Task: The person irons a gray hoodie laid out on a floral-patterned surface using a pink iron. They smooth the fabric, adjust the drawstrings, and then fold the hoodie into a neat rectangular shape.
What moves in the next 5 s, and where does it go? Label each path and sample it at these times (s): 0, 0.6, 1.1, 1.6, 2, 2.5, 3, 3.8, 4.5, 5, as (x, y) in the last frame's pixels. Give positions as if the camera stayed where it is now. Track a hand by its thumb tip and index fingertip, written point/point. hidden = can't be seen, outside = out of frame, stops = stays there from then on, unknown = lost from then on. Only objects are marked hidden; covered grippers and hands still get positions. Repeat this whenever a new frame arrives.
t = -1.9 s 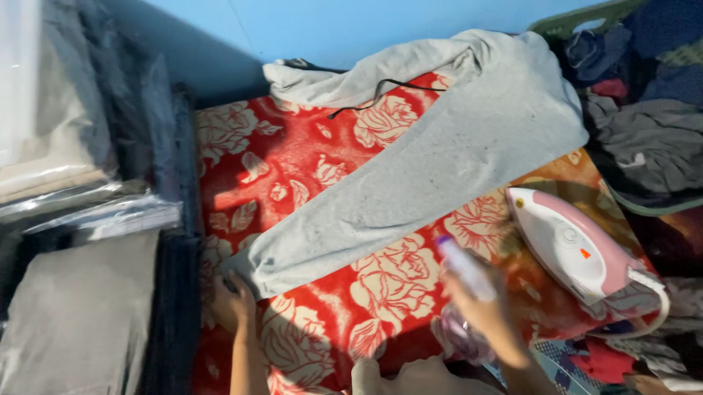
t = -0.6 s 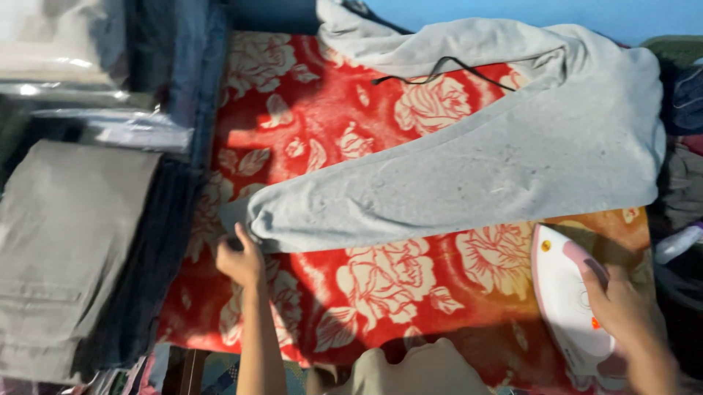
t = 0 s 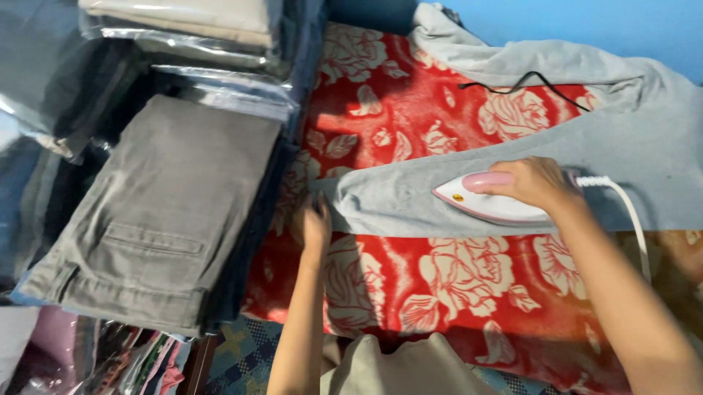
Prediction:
pink and white iron: (500, 194) (505, 199) (514, 203) (524, 204) (497, 212) (454, 200) (426, 203) (412, 200) (551, 195) (563, 173)
gray hoodie with black drawstring: (577, 154) (562, 156) (571, 161) (563, 157) (555, 161) (555, 161) (541, 163) (543, 168) (567, 149) (598, 126)
left hand: (320, 194)/(316, 194) (325, 207)/(327, 221) (417, 248)/(419, 235) (432, 235)/(424, 234) (418, 239)/(401, 200) (392, 244)/(383, 215) (336, 199)/(323, 203) (330, 205)/(328, 220) stops
right hand: (479, 189)/(488, 173) (491, 177)/(514, 191) (494, 188)/(523, 202) (502, 195)/(527, 206) (478, 218)/(503, 214) (432, 184)/(460, 191) (408, 207)/(414, 189) (388, 205)/(396, 188) (533, 184)/(537, 167) (531, 166)/(541, 156)

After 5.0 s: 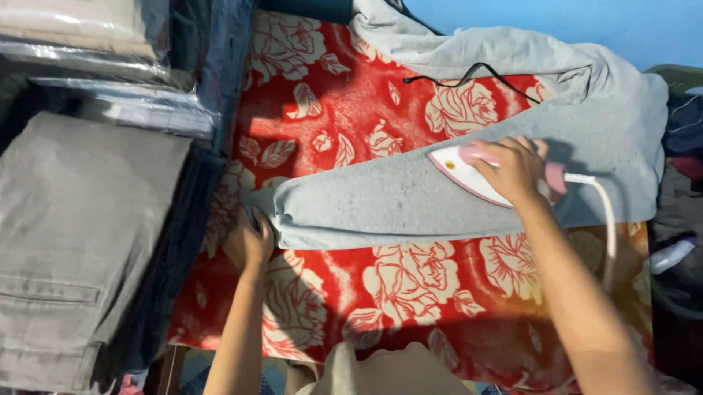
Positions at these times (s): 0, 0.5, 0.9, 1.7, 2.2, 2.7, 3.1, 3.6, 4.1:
pink and white iron: (494, 173) (422, 175) (373, 183) (485, 213) (478, 222) (435, 242) (398, 244) (375, 246) (446, 234)
gray hoodie with black drawstring: (516, 132) (513, 147) (502, 149) (507, 153) (511, 154) (512, 160) (510, 164) (517, 166) (509, 166)
left hand: (253, 210)/(254, 222) (247, 206)/(247, 214) (242, 206)/(242, 218) (296, 257)/(294, 240) (306, 269)/(298, 257) (299, 253)/(290, 259) (296, 258)/(286, 259) (289, 251)/(284, 247) (330, 240)/(332, 221)
right hand: (468, 162)/(478, 150) (393, 173)/(392, 161) (343, 185)/(339, 169) (461, 208)/(465, 190) (459, 232)/(453, 210) (409, 254)/(405, 236) (368, 250)/(371, 233) (339, 251)/(336, 230) (413, 240)/(408, 222)

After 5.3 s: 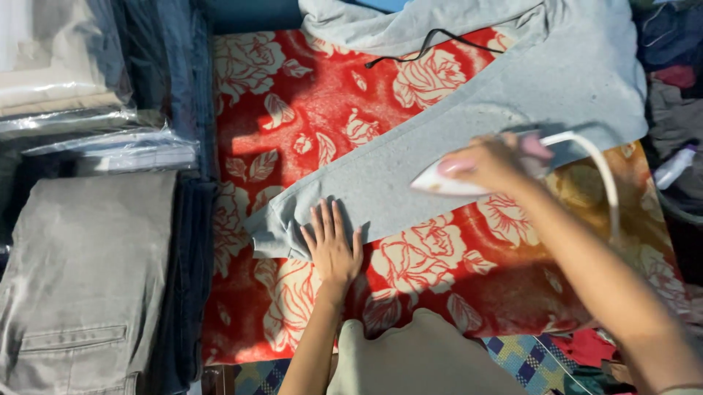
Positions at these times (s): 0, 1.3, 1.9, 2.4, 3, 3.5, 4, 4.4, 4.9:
pink and white iron: (480, 170) (450, 145) (534, 125) (505, 117) (437, 150) (411, 185) (553, 237) (561, 242) (561, 242)
gray hoodie with black drawstring: (489, 115) (489, 115) (489, 115) (489, 115) (489, 115) (489, 115) (466, 137) (475, 135) (500, 80)
left hand: (360, 229)/(335, 202) (346, 226)/(317, 204) (353, 223)/(322, 202) (351, 226)/(322, 206) (346, 227)/(315, 207) (348, 233)/(325, 211) (387, 231)/(382, 229) (378, 198)/(374, 206) (304, 124)/(309, 127)
right hand: (452, 178)/(442, 161) (413, 148)/(408, 142) (502, 131)/(499, 116) (474, 114)/(470, 101) (399, 155)/(392, 141) (369, 193)/(370, 185) (515, 226)/(502, 218) (589, 149)/(564, 177) (623, 61)/(624, 54)

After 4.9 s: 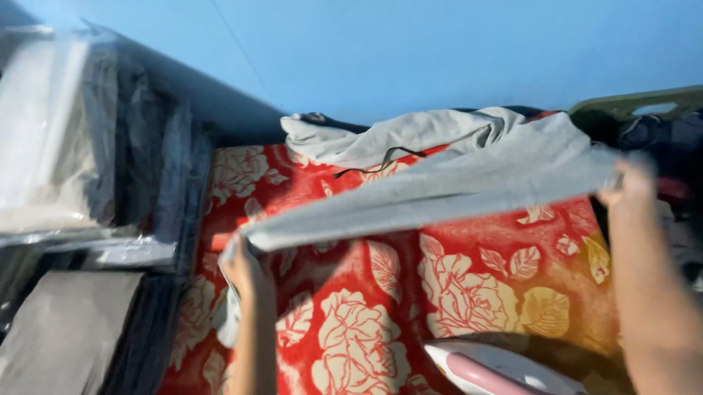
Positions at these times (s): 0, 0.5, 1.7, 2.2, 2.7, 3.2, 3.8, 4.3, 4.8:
pink and white iron: (500, 373) (500, 373) (500, 373) (463, 379) (378, 243) (332, 247) (331, 248) (403, 255) (370, 296)
gray hoodie with black drawstring: (472, 176) (384, 162) (406, 251) (393, 246) (406, 217) (391, 226) stops
left hand: (242, 234)/(243, 239) (117, 239)/(104, 232) (201, 341)/(171, 345) (326, 324)/(314, 293) (268, 255)/(251, 262) (275, 271)/(266, 255) (286, 278)/(268, 260) stops
right hand: (613, 159)/(615, 151) (660, 107)/(672, 74) (564, 299)/(592, 290) (460, 372)/(484, 343) (345, 230)/(380, 228) (306, 246)/(336, 232) (304, 244)/(334, 233) (381, 244)/(397, 229) (347, 307)/(355, 283)

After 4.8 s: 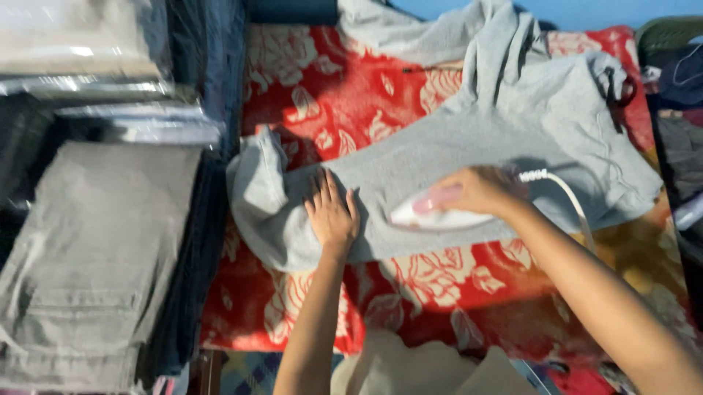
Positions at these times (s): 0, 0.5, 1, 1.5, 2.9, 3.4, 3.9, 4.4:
pink and white iron: (456, 204) (446, 205) (452, 191) (459, 206) (493, 200) (455, 189) (422, 201) (470, 204)
right hand: (437, 211)/(436, 193) (422, 216)/(422, 197) (425, 190)/(433, 178) (434, 204)/(441, 191) (493, 152)/(508, 161) (494, 142)/(516, 149) (463, 155)/(490, 170) (522, 166)/(541, 188)

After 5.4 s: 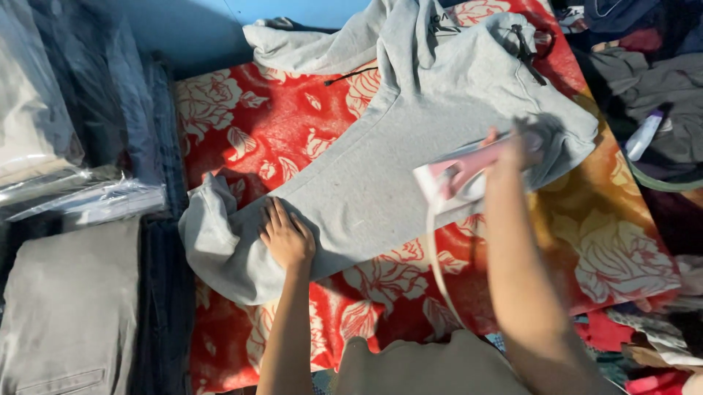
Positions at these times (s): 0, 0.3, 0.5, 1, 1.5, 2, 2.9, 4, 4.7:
pink and white iron: (475, 170) (434, 189) (492, 169) (434, 177) (389, 191) (389, 197) (474, 168) (562, 242) (557, 227)
left hand: (294, 216)/(276, 198) (291, 219)/(275, 201) (292, 220)/(276, 201) (293, 224)/(276, 203) (289, 218)/(273, 204) (289, 218)/(272, 204) (289, 214)/(275, 200) (307, 219)/(281, 208) (441, 188)/(427, 171)
right hand: (519, 126)/(519, 133) (465, 145)/(490, 154) (532, 124)/(537, 133) (456, 126)/(464, 130) (406, 135)/(406, 143) (406, 141)/(404, 148) (518, 119)/(516, 131) (550, 249)/(514, 220) (544, 115)/(578, 111)

